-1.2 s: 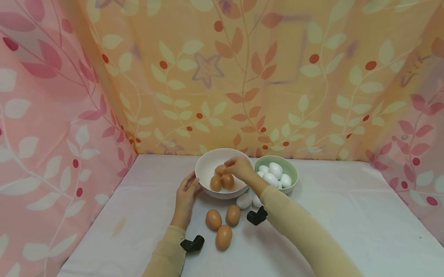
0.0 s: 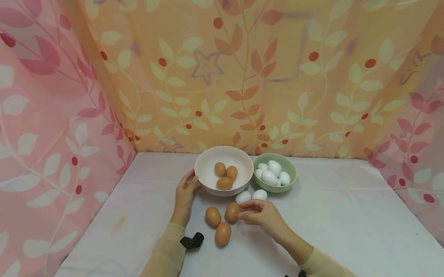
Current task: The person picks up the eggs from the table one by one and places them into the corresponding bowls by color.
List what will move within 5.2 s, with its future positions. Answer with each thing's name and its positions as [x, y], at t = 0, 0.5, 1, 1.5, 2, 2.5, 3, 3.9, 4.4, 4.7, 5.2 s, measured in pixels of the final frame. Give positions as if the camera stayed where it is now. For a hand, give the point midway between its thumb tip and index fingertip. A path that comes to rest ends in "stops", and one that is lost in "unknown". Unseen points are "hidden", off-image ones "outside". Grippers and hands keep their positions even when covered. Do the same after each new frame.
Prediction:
brown egg: [223, 234] [223, 234] [223, 234] [223, 234] [222, 235] [220, 235] [219, 235] [217, 234] [221, 227] [221, 209] [216, 183]
right hand: [239, 211] [234, 223] [231, 229] [229, 233] [224, 234] [220, 234] [218, 235] [215, 235] [218, 226] [218, 208] [214, 181]

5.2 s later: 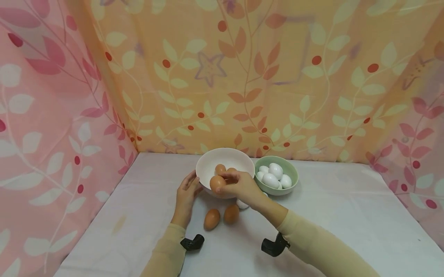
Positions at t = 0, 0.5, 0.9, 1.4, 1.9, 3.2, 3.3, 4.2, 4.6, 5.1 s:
brown egg: [218, 185] [216, 174] [214, 171] [212, 172] [210, 174] [209, 179] [209, 179] [215, 179] stops
right hand: [216, 182] [214, 171] [211, 169] [209, 169] [207, 172] [207, 178] [207, 178] [220, 174] [240, 182] [257, 192]

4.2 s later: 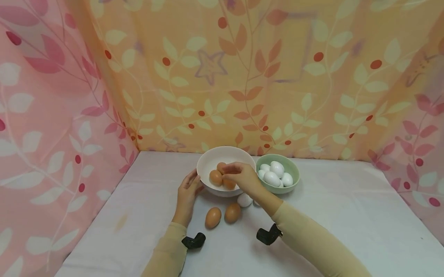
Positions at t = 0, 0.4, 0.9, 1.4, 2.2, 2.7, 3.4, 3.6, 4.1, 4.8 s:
white egg: [261, 199] [261, 199] [261, 199] [261, 199] [261, 199] [259, 198] [257, 198] [257, 198] [263, 200] [278, 186]
right hand: [221, 172] [241, 181] [258, 191] [268, 199] [266, 201] [259, 198] [255, 196] [255, 197] [263, 199] [277, 185]

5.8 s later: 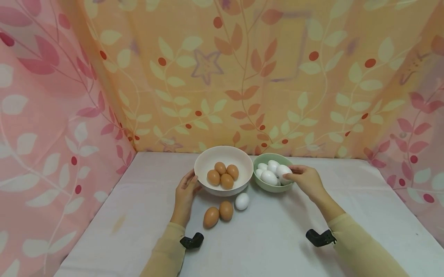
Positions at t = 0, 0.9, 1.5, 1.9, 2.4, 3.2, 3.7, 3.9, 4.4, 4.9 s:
white egg: [242, 201] [242, 201] [242, 201] [242, 201] [242, 201] [241, 201] [244, 202] [249, 200] [262, 177] [263, 164]
right hand: [286, 171] [284, 174] [261, 191] [251, 198] [244, 199] [239, 200] [242, 201] [247, 198] [260, 174] [262, 162]

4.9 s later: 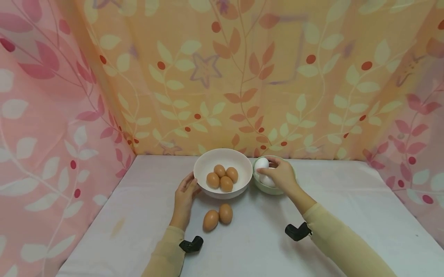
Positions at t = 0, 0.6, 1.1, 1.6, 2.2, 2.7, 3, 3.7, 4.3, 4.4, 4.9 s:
right hand: [261, 164] [260, 162] [258, 164] [257, 165] [257, 174] [250, 194] [244, 202] [232, 212] [223, 211] stops

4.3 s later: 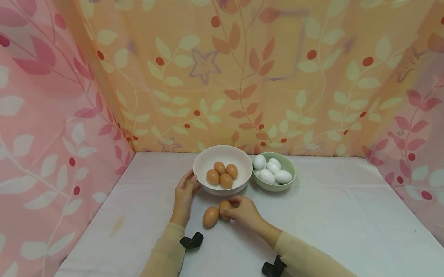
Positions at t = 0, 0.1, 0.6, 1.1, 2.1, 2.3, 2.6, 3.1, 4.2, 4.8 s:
brown egg: [225, 210] [225, 210] [226, 211] [224, 181] [220, 175] [220, 177] [216, 182] stops
right hand: [223, 208] [223, 208] [223, 210] [221, 180] [213, 179] [212, 180] [210, 182] [211, 177] [212, 212] [206, 216]

